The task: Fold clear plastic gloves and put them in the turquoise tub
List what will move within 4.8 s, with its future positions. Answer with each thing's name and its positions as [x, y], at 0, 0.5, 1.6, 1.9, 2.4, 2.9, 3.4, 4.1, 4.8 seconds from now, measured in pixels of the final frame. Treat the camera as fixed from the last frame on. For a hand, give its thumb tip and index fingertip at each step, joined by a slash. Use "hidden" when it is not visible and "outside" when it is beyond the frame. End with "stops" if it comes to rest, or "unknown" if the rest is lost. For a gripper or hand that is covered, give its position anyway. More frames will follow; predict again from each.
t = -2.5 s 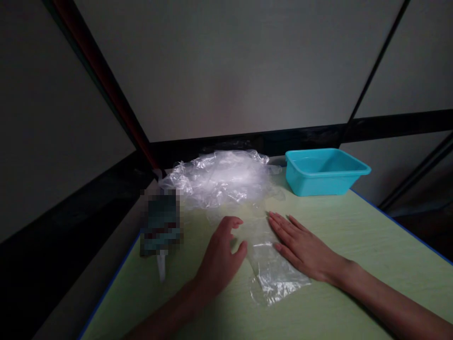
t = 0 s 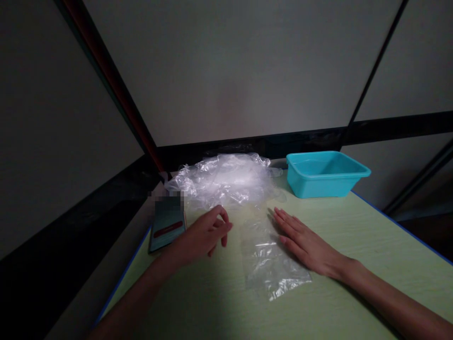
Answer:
clear plastic glove: [271, 257] [276, 258] [268, 255] [270, 255] [270, 254] [270, 254] [267, 255] [264, 243] [261, 229]
left hand: [235, 226]/[231, 228] [293, 277]/[278, 227] [237, 230]/[240, 227] [237, 230]/[238, 225] [239, 233]/[240, 228] [240, 234]/[241, 230] [240, 234]/[241, 231] [236, 234]/[237, 228] [235, 232]/[233, 222]

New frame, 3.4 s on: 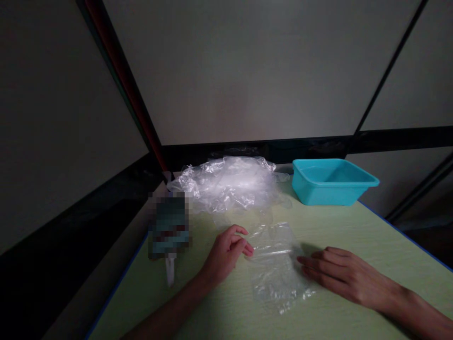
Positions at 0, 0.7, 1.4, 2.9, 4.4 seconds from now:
clear plastic glove: [275, 263] [272, 251] [268, 235] [267, 244] [263, 245]
left hand: [247, 240]/[248, 236] [243, 240]/[244, 234] [242, 237]/[239, 227] [298, 311]/[294, 256] [238, 249]/[243, 221]
right hand: [320, 282]/[299, 275] [302, 249]/[293, 246] [292, 225]/[287, 212] [306, 244]/[291, 246] [310, 247]/[295, 251]

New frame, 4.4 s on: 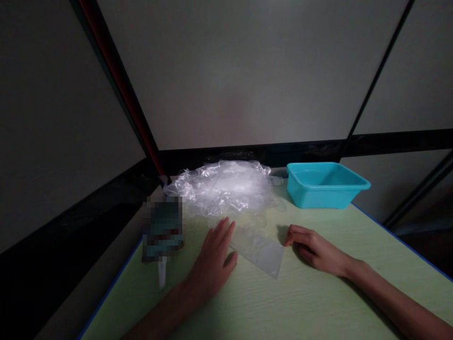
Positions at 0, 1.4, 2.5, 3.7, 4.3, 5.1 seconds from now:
left hand: [231, 253]/[237, 225] [260, 311]/[276, 280] [265, 321]/[280, 278] [256, 284]/[263, 247] [253, 289]/[259, 261] [253, 290]/[258, 261]
right hand: [302, 251]/[287, 255] [300, 273]/[284, 280] [299, 274]/[283, 282] [298, 275]/[289, 288] [296, 274]/[283, 280] [285, 274]/[289, 280]

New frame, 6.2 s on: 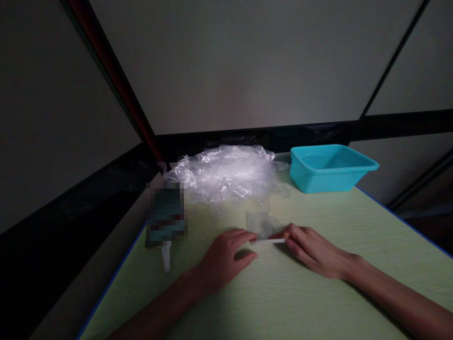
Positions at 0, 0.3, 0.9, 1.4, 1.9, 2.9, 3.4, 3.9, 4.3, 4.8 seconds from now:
clear plastic glove: [267, 232] [264, 225] [261, 220] [257, 222] [258, 222] [258, 223] [258, 224] [258, 223] [259, 223] [265, 229]
left hand: [255, 255]/[259, 241] [251, 234]/[255, 241] [249, 228]/[247, 214] [250, 227]/[247, 213] [244, 225]/[239, 213] [249, 235]/[253, 213] [254, 248]/[256, 220] [249, 247]/[251, 211] [246, 244]/[252, 219] [253, 232]/[248, 235]
right hand: [287, 240]/[283, 245] [276, 228]/[279, 222] [270, 211]/[274, 206] [254, 252]/[252, 216] unknown

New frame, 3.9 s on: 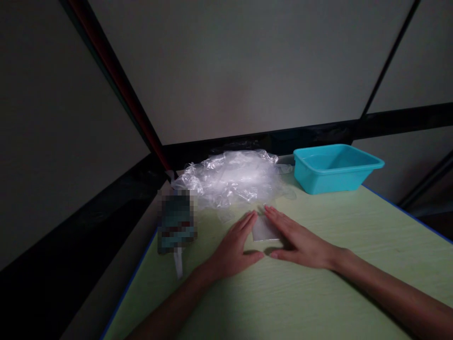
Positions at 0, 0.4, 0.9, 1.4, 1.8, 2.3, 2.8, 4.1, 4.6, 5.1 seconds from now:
clear plastic glove: [265, 227] [267, 226] [273, 233] [269, 231] [270, 226] [269, 226] [270, 224] [280, 198] [346, 151] [371, 139]
left hand: [258, 251]/[258, 215] [255, 248]/[260, 222] [261, 235]/[256, 238] [254, 222]/[250, 231] [256, 225]/[250, 218] [259, 233]/[260, 220] [258, 234]/[264, 218] [257, 216]/[252, 202] [296, 165]/[294, 166] [306, 158]/[304, 160]
right hand: [273, 255]/[265, 217] [279, 236]/[276, 240] [278, 221]/[281, 219] [270, 234]/[272, 211] [271, 230]/[274, 209] [272, 225]/[268, 216] [274, 227]/[268, 212] [282, 211]/[278, 202] [345, 167]/[347, 158] [359, 160]/[360, 152]

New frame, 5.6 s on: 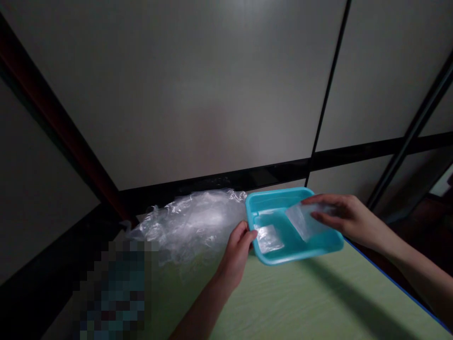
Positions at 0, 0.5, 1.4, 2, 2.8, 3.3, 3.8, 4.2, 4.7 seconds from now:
clear plastic glove: [306, 219] [289, 233] [280, 238] [287, 243] [287, 243] hidden hidden hidden hidden
turquoise plastic tub: [293, 226] [299, 235] [298, 238] [299, 237] [296, 224] [292, 212] [290, 211] [288, 216] [288, 216]
left hand: [259, 232]/[254, 237] [258, 238]/[257, 239] [256, 237]/[250, 241] [255, 236]/[252, 238] [260, 228]/[255, 231] [266, 203]/[266, 202] unknown
right hand: [310, 213]/[301, 206] [290, 223]/[281, 222] [302, 231]/[285, 233] [295, 233]/[282, 230] [309, 227]/[304, 231] [311, 217]/[308, 214] [309, 212]/[307, 209] [266, 237]/[259, 235] [209, 233]/[209, 224]

